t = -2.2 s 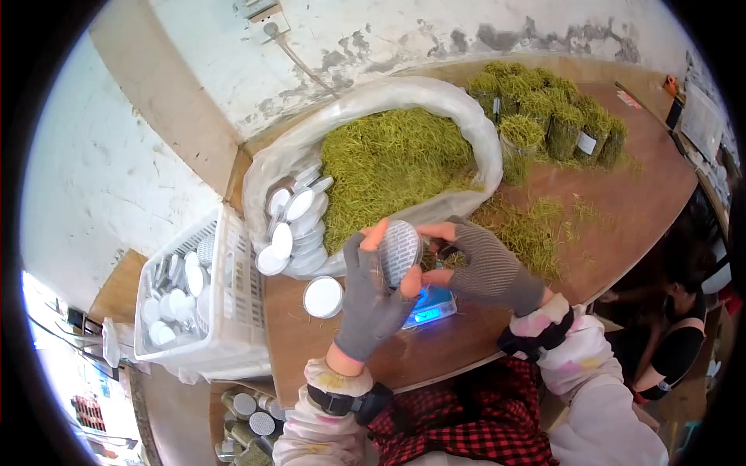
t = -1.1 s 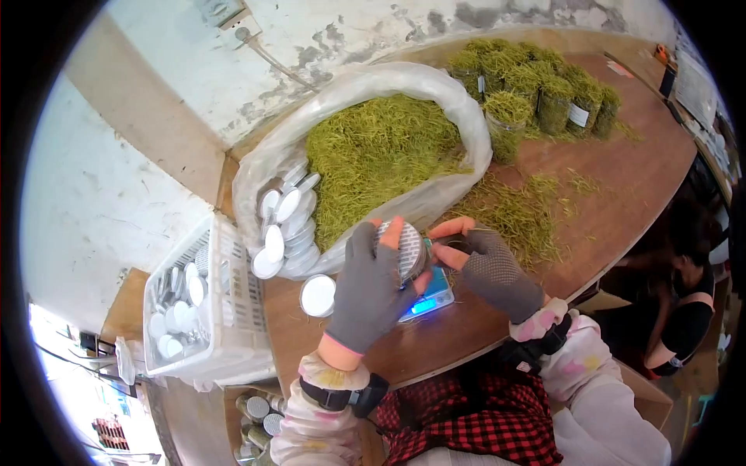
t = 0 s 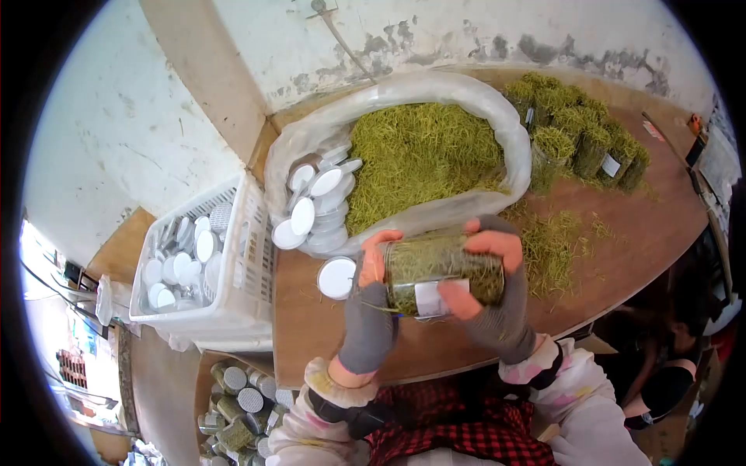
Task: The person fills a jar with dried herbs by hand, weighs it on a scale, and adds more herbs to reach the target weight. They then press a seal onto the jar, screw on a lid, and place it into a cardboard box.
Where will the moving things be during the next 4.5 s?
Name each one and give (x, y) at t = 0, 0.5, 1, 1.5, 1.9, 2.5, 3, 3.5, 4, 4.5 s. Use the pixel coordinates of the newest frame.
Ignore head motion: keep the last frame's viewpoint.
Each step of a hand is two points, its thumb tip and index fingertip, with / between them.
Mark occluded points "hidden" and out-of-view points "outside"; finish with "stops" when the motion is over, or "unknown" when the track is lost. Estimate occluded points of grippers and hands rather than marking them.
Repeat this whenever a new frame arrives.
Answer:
clear labelled jar of dried herbs: (445, 276) (436, 272) (433, 275) (430, 267) (432, 267) (446, 277) (434, 308) (424, 322) (446, 303) (442, 303)
round silver jar lid: (386, 277) (379, 272) (372, 278) (384, 291) (394, 296) (391, 303) (368, 312) (357, 308) (373, 309) hidden
left hand: (370, 248)/(396, 228) (372, 256)/(384, 227) (363, 233)/(406, 232) (371, 254)/(394, 242) (372, 260)/(394, 254) (421, 315)/(379, 249) (349, 295)/(378, 267) (341, 289)/(376, 268) (347, 320)/(364, 263) (373, 315)/(374, 284)
right hand: (428, 299)/(469, 242) (437, 253)/(453, 234) (421, 309)/(437, 260) (439, 273)/(456, 227) (411, 308)/(410, 292) (471, 243)/(456, 226) (432, 341)/(445, 268) (417, 361)/(413, 323) (436, 330)/(454, 266) (432, 349)/(446, 285)

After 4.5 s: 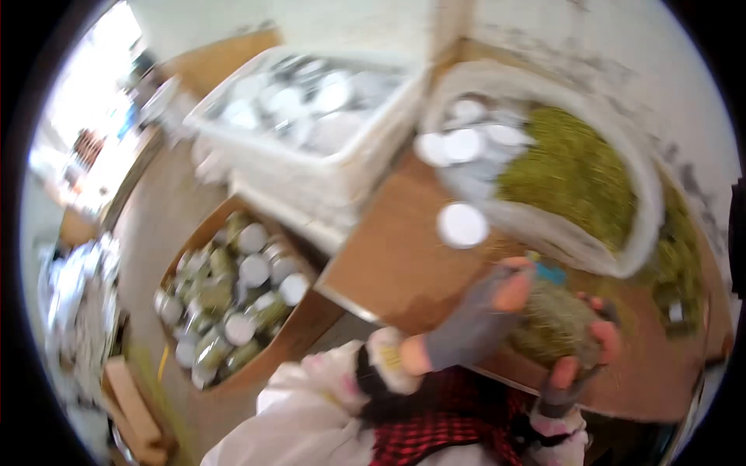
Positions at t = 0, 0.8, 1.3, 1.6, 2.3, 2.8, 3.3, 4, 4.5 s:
clear labelled jar of dried herbs: (555, 323) (221, 257) (220, 220) stops
clear labelled jar of dried herbs: (658, 270) (658, 270) (658, 270) (658, 270) (658, 270) (662, 282) (585, 282) (561, 280) (561, 280)
left hand: (522, 298)/(530, 268) (193, 259)/(196, 261) (232, 236)/(217, 231) (224, 257)/(220, 240) (465, 289)/(456, 250) (437, 280)/(427, 239) (434, 281)/(426, 239) (431, 278)/(420, 239) (431, 277)/(419, 238)
right hand: (560, 364)/(601, 318) (545, 311)/(565, 268) (570, 317)/(586, 284) (596, 334)/(615, 304) (652, 287)/(677, 291) (660, 276)/(696, 268) (580, 301)/(642, 242) (606, 303)/(613, 283) (567, 270)/(565, 261)

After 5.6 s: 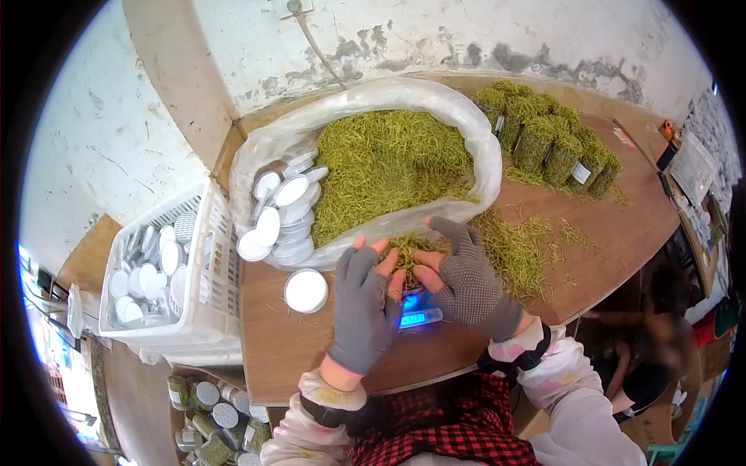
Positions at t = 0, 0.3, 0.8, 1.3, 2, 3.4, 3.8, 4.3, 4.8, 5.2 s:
clear labelled jar of dried herbs: (409, 270) (409, 269) (401, 268) (402, 271) (402, 271) (429, 275) (430, 275) (434, 279) (433, 289) (429, 293)
round silver jar lid: (305, 291) (305, 291) (305, 291) (306, 290) (304, 279) (416, 251) (418, 259) (418, 260) (389, 273) (390, 287)
left hand: (399, 273)/(396, 247) (397, 268)/(390, 255) (398, 270)/(389, 259) (315, 300)/(275, 276) (318, 291)/(283, 265) (431, 267)/(416, 220) (441, 289)/(432, 227) (434, 290)/(434, 225) (432, 303)/(395, 228) (423, 306)/(398, 240)
right hand: (418, 274)/(416, 248) (423, 264)/(428, 228) (408, 271)/(402, 238) (407, 263)/(399, 244) (410, 262)/(401, 244) (435, 269)/(440, 251) (449, 265)/(446, 254) (451, 270)/(448, 252) (438, 290)/(448, 245) (423, 291)/(442, 255)

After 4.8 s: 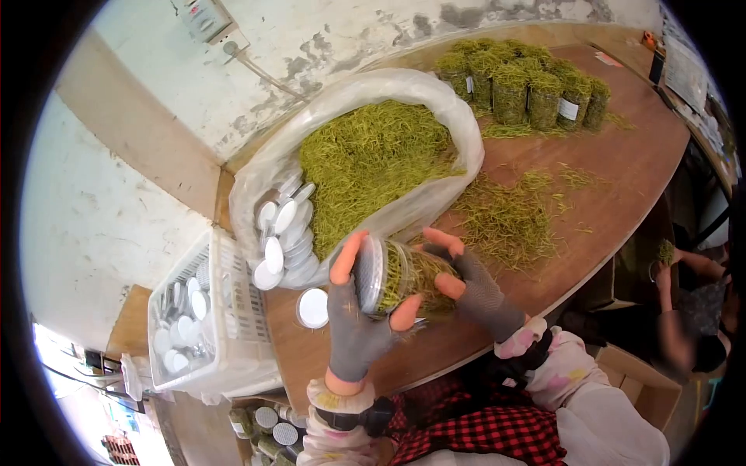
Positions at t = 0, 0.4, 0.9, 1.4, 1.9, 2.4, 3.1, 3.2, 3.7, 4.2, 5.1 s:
clear labelled jar of dried herbs: (417, 280) (410, 286) (403, 293) (378, 314) (375, 321) (395, 300) (290, 426) (287, 429) (308, 398) (306, 368) (311, 348)
round silver jar lid: (371, 275) (372, 289) (352, 305) (336, 327) (335, 334) (353, 314) (262, 425) (260, 428) (273, 401) (284, 379) (291, 371)
left hand: (414, 296)/(357, 233) (407, 301)/(359, 244) (368, 323)/(340, 259) (298, 303)/(344, 270) (308, 322)/(336, 285) (326, 328)/(308, 287) (261, 445)/(262, 406) (258, 450)/(262, 406) (280, 428)/(272, 369) (275, 392)/(273, 347) (263, 360)/(285, 337)
right hand: (425, 280)/(427, 230) (404, 285)/(420, 243) (413, 284)/(422, 242) (385, 343)/(386, 300) (391, 332)/(388, 276) (415, 285)/(417, 249) (426, 360)/(409, 350) (437, 342)/(422, 331) (318, 396)/(323, 356) (332, 378)/(298, 330) (335, 364)/(311, 281)

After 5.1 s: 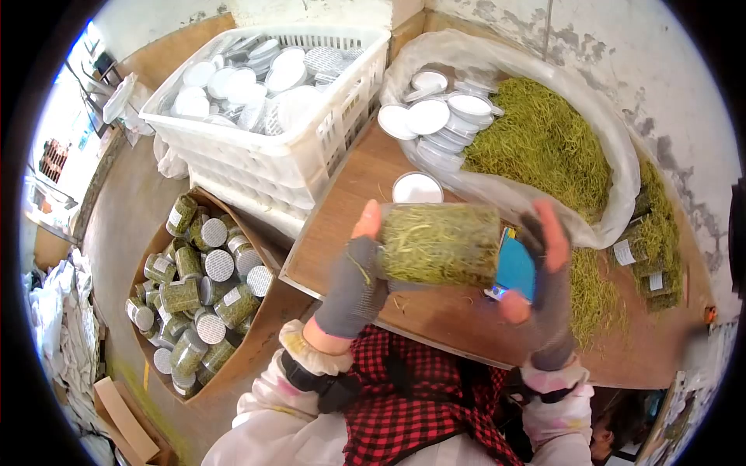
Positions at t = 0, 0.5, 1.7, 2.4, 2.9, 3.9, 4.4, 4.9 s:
clear labelled jar of dried herbs: (438, 245) (457, 269) hidden hidden hidden hidden hidden hidden
clear labelled jar of dried herbs: (635, 242) (635, 242) (635, 242) (635, 242) (638, 250) (559, 256) stops
left hand: (362, 201)/(408, 203) (412, 248)/(416, 223) (199, 230)/(192, 231) (439, 276)/(419, 239) (393, 263)/(379, 224) (399, 264)/(390, 229) (402, 264)/(395, 229) (545, 282)/(547, 206)
right hand: (490, 295)/(542, 204) (510, 246)/(484, 222) (469, 325)/(470, 317) (627, 283)/(649, 277) (639, 239)/(672, 242) (570, 301)/(619, 256) (549, 325)/(561, 308) (598, 276)/(612, 252)

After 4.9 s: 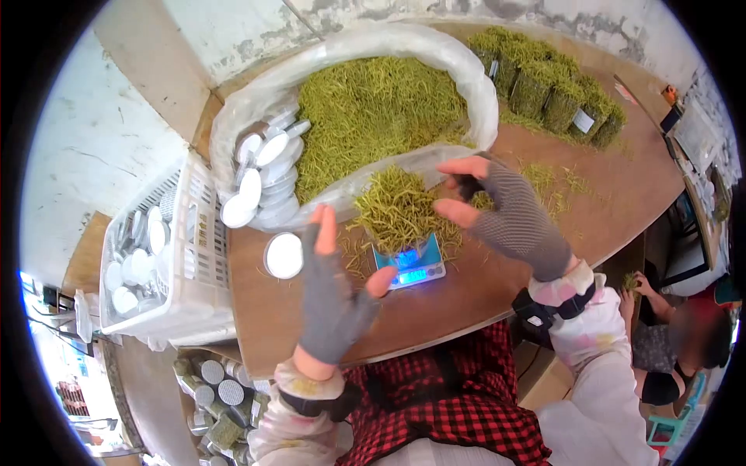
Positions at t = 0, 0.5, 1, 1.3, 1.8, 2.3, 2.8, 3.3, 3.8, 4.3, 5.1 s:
clear labelled jar of dried herbs: (400, 219) (399, 219) (399, 220) (399, 220) (399, 220) (399, 220) (403, 216) (402, 217) (394, 218) (395, 221) (419, 216)
round silver jar lid: (284, 255) (284, 255) (284, 255) (284, 255) (284, 255) (284, 255) (284, 255) (284, 255) (288, 252) (300, 250) (394, 198)
pinch of dried green herbs: hidden (387, 178) (459, 139) hidden hidden hidden hidden hidden hidden hidden hidden
left hand: (385, 264)/(324, 205) (398, 230)/(355, 183) (389, 238)/(343, 192) (312, 236)/(300, 213) (303, 255)/(288, 231) (393, 251)/(344, 201) (399, 225)/(388, 194) (394, 218)/(379, 211) (310, 252)/(262, 230) (310, 267)/(266, 223) (420, 208)/(387, 160)
right hand: (442, 210)/(444, 171) (394, 186)/(397, 171) (473, 136)/(471, 128) (508, 199)/(509, 187) (427, 316)/(420, 304) (462, 257)/(472, 199) (421, 218)/(416, 189) (409, 207)/(399, 178) (409, 204)/(387, 190) (409, 203)/(390, 190) (421, 202)/(422, 171)

